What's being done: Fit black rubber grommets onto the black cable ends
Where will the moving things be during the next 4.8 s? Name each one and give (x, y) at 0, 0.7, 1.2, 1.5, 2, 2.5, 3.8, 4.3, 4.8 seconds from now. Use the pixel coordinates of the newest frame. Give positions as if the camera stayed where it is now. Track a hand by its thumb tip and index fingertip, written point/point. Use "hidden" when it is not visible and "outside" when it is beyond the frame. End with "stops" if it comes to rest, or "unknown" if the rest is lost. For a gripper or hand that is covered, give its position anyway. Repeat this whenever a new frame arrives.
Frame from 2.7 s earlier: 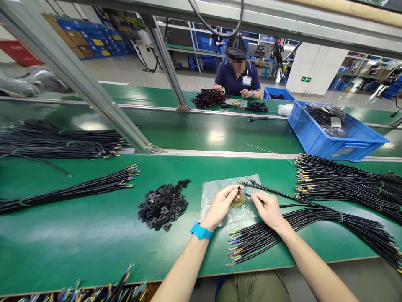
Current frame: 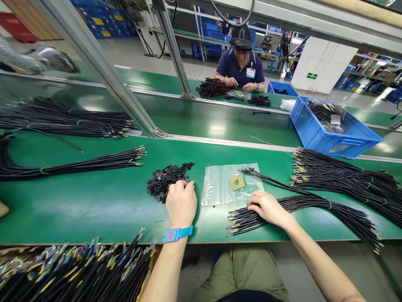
black cable with colored wire ends: hidden (307, 198) (312, 197) (313, 198) (317, 198) (316, 197) (317, 200) stops
black rubber grommet: hidden (190, 183) (190, 182) (196, 183) (232, 166) (240, 168) (246, 175) stops
left hand: (193, 187)/(195, 185) (190, 187)/(190, 182) (197, 185)/(197, 183) (199, 186)/(200, 182) (234, 169)/(234, 160) (241, 172)/(242, 167) (245, 180)/(244, 175) (248, 184)/(247, 181) (249, 182)/(247, 180)
right hand: (248, 208)/(249, 210) (249, 213)/(251, 214) (248, 182)/(246, 184) (249, 185)/(245, 188) (251, 178)/(247, 181) (252, 175)/(247, 180) (251, 178)/(247, 181) (250, 179)/(246, 186) (248, 178)/(245, 184)

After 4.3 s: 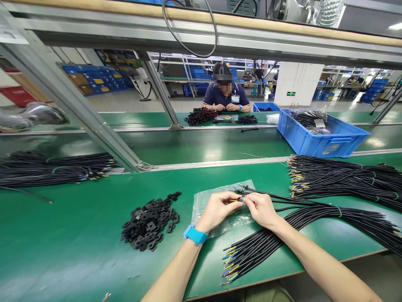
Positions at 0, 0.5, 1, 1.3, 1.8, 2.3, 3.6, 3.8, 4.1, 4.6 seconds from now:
black rubber grommet: hidden hidden hidden hidden hidden hidden hidden hidden (207, 185) (220, 181)
left hand: (244, 204)/(242, 201) (245, 201)/(243, 199) (246, 205)/(244, 203) (244, 200)/(243, 190) (245, 202)/(244, 198) (197, 183)/(197, 188) (208, 183)/(210, 181) (208, 183)/(209, 177) (213, 182)/(214, 183) (219, 182)/(222, 175)
right hand: (245, 198)/(242, 206) (244, 197)/(241, 205) (244, 200)/(243, 208) (247, 196)/(243, 199) (247, 198)/(244, 206) (251, 198)/(252, 188) (251, 204)/(249, 206) (247, 197)/(244, 198) (245, 203)/(242, 204) (245, 199)/(243, 203)

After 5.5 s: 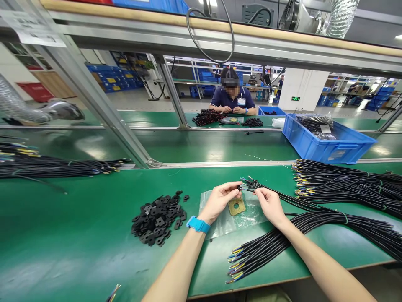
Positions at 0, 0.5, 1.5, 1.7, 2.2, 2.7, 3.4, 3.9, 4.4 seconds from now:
black rubber grommet: (240, 187) (239, 191) (248, 201) (250, 201) (249, 197) hidden hidden hidden hidden
left hand: (240, 191)/(242, 183) (239, 191)/(241, 186) (249, 205)/(248, 203) (250, 204)/(250, 204) (249, 203)/(248, 187) (208, 184)/(207, 182) (188, 195)/(192, 194) (195, 187)/(200, 184) (205, 188)/(210, 190)
right hand: (256, 191)/(251, 195) (255, 195)/(251, 194) (251, 201)/(249, 210) (250, 201)/(249, 211) (251, 198)/(247, 204) (264, 189)/(265, 180) (264, 207)/(262, 200) (253, 214)/(252, 217) (253, 205)/(251, 209)

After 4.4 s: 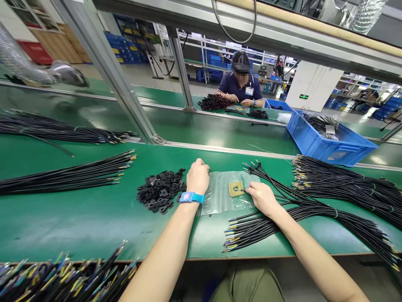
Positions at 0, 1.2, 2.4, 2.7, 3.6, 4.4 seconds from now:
black rubber grommet: hidden (240, 175) (246, 184) (248, 187) (248, 183) hidden
left hand: (207, 169)/(211, 172) (240, 175)/(242, 169) (246, 185)/(245, 183) (248, 189)/(248, 187) (248, 187)/(246, 182) (199, 176)/(191, 179)
right hand: (250, 191)/(248, 195) (251, 181)/(248, 187) (250, 184)/(247, 191) (250, 184)/(247, 193) (250, 183)/(247, 190) (248, 212)/(248, 208)

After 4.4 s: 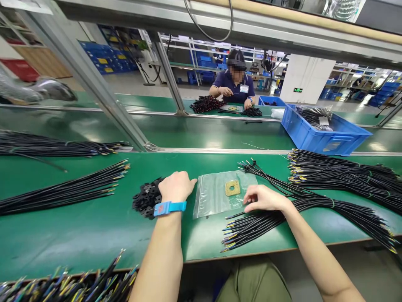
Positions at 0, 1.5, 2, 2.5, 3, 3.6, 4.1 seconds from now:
black rubber grommet: hidden hidden hidden (195, 183) (233, 173) stops
left hand: (194, 179)/(187, 183) (181, 195)/(183, 192) (184, 198)/(183, 198) (201, 183)/(202, 176) (231, 172)/(235, 169) (233, 174)/(235, 169) (233, 176)/(235, 171)
right hand: (244, 210)/(245, 206) (243, 189)/(241, 191) (244, 185)/(241, 187) (244, 184)/(240, 187) (245, 181)/(243, 190) (246, 179)/(244, 187) (246, 179)/(244, 187)

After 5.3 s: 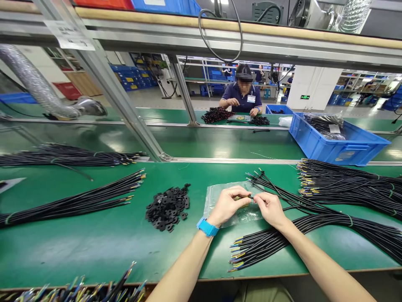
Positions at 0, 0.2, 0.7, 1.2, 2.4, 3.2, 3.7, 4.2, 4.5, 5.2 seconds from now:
black rubber grommet: hidden hidden hidden hidden hidden hidden hidden (236, 179) (245, 184) (245, 184)
left hand: (253, 201)/(251, 198) (255, 203)/(254, 202) (252, 198)/(251, 195) (255, 200)/(254, 196) (222, 180)/(225, 180) (191, 201)/(192, 201) (197, 196)/(198, 192) (238, 179)/(239, 175) (245, 185)/(248, 182) (245, 184)/(248, 181)
right hand: (255, 198)/(252, 206) (254, 199)/(252, 208) (255, 196)/(251, 200) (255, 196)/(252, 204) (269, 187)/(273, 182) (247, 226)/(251, 229) (251, 202)/(250, 206) (257, 189)/(253, 193) (256, 190)/(253, 196) (256, 192)/(253, 198)

